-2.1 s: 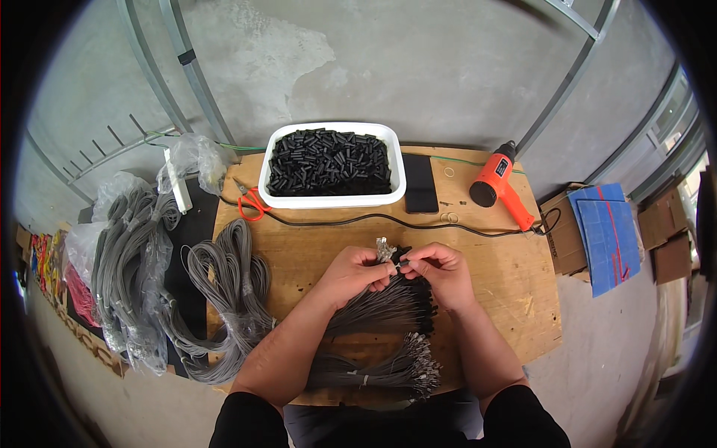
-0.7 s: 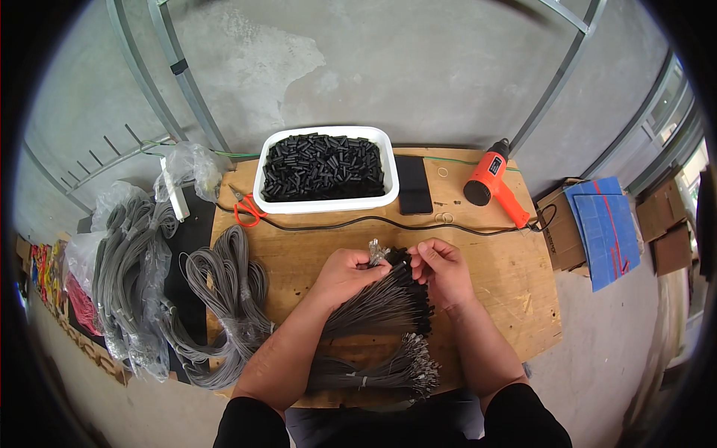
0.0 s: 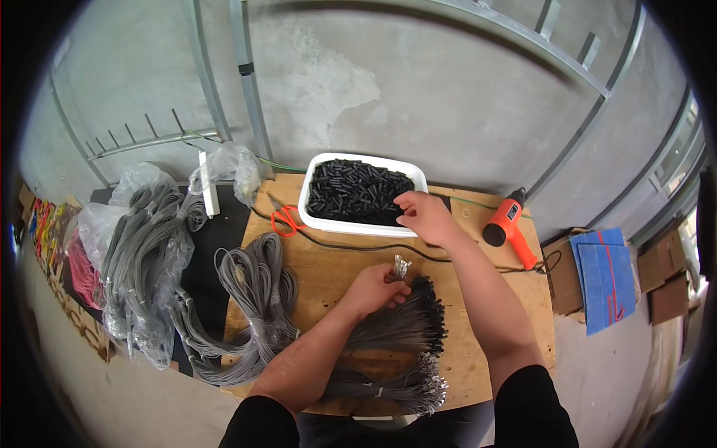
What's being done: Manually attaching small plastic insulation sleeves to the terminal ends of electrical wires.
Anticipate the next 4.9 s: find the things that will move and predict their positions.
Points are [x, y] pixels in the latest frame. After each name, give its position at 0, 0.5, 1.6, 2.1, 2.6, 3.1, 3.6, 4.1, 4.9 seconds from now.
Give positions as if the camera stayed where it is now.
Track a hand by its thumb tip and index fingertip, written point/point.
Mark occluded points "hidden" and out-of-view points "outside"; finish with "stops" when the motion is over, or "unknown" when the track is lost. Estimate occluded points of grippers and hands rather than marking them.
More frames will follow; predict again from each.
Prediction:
handful of black sleeves: hidden hidden [412, 191] [449, 275] [454, 274] [459, 273] [464, 272] [451, 281] [449, 286]
black insulation sleeve: hidden hidden hidden hidden hidden hidden [458, 254] [428, 281] [425, 285]
left hand: [402, 283]/[405, 280] [407, 289]/[410, 284] [406, 287]/[407, 281] [407, 288]/[404, 282] [407, 291]/[407, 286] [400, 281]/[398, 275] [404, 282]/[404, 279] [409, 286]/[407, 287] [413, 293]/[410, 294]
right hand: [403, 222]/[400, 204] [369, 221]/[365, 203] [406, 171]/[403, 173] [435, 250]/[429, 252] [417, 279]/[414, 279] [412, 266]/[410, 260] [461, 256]/[458, 258] [435, 282]/[434, 276] [431, 285]/[428, 277]

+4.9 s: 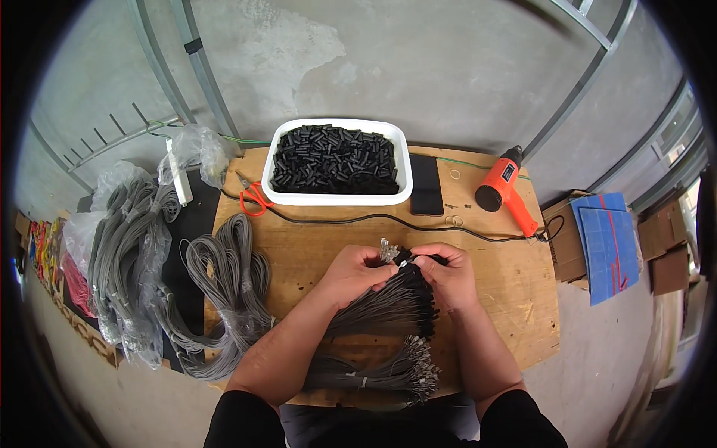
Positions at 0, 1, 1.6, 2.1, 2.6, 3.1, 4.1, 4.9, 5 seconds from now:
handful of black sleeves: [438, 260] hidden hidden [432, 283] [435, 276] [425, 263] [438, 262] [445, 263] [445, 264]
right hand: [417, 259]/[413, 251] [420, 256]/[416, 256] [418, 260]/[411, 263] [418, 261]/[411, 265] [421, 254]/[414, 253] [407, 265]/[403, 255] [433, 245]/[422, 241] [446, 240]/[434, 236] [445, 241]/[437, 238]

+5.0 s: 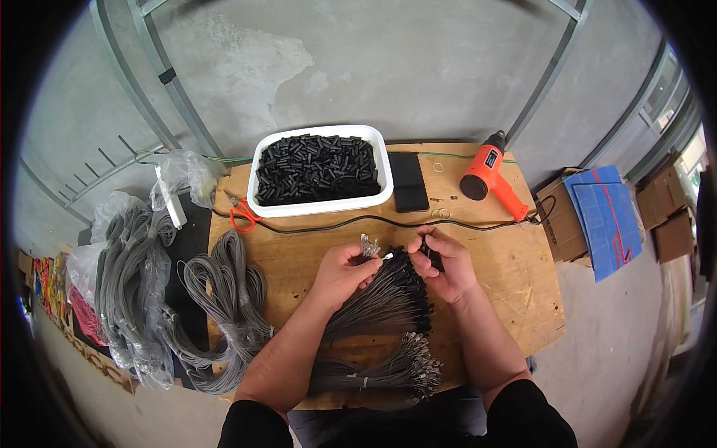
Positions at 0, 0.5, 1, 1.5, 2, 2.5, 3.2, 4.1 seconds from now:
handful of black sleeves: [434, 259] [431, 264] [423, 255] [425, 256] [424, 258] [427, 267] [421, 275] [421, 272]
black insulation sleeve: [423, 241] [416, 245] [397, 255] [399, 258] [397, 260] [404, 259] [398, 265] hidden
right hand: [432, 236]/[424, 234] [422, 245]/[416, 239] [404, 259]/[403, 250] [404, 259]/[402, 251] [403, 262]/[401, 255] [414, 250]/[409, 246] [409, 255]/[403, 259] [410, 252]/[406, 255]

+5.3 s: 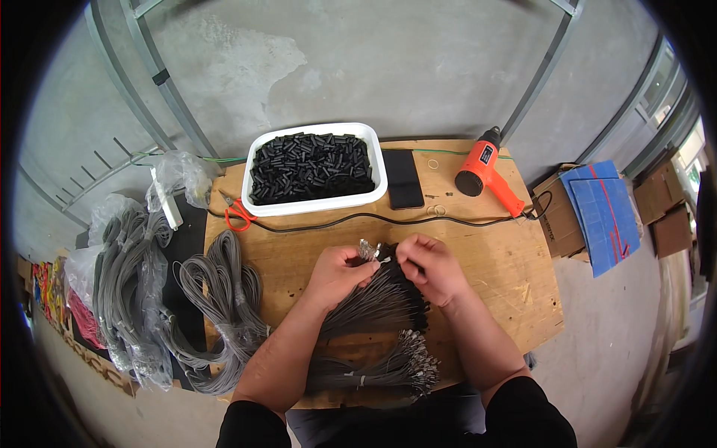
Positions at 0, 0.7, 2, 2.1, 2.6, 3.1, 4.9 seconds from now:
handful of black sleeves: [417, 267] [424, 260] [420, 254] [421, 253] [419, 267] [415, 273] [443, 248]
black insulation sleeve: hidden [408, 241] [392, 258] [394, 256] [397, 257] [390, 264] hidden
right hand: [406, 249]/[401, 246] [414, 238]/[410, 234] [400, 258]/[396, 252] [401, 257]/[398, 251] [408, 246]/[401, 250] [401, 252]/[397, 255] [438, 227]/[431, 222]

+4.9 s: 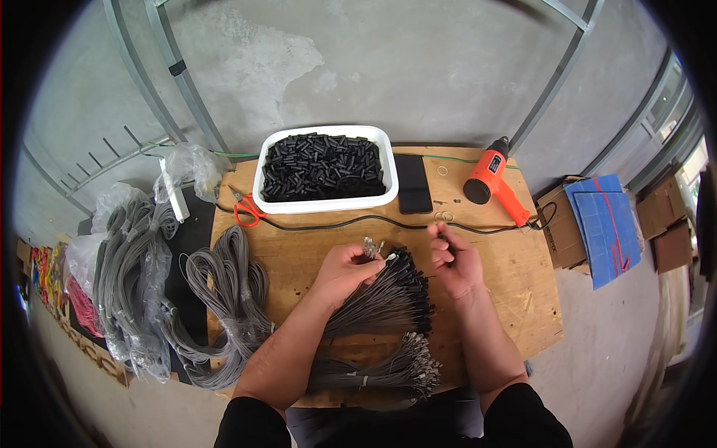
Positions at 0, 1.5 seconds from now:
right hand: [446, 233]/[439, 228] [420, 248]/[414, 243]

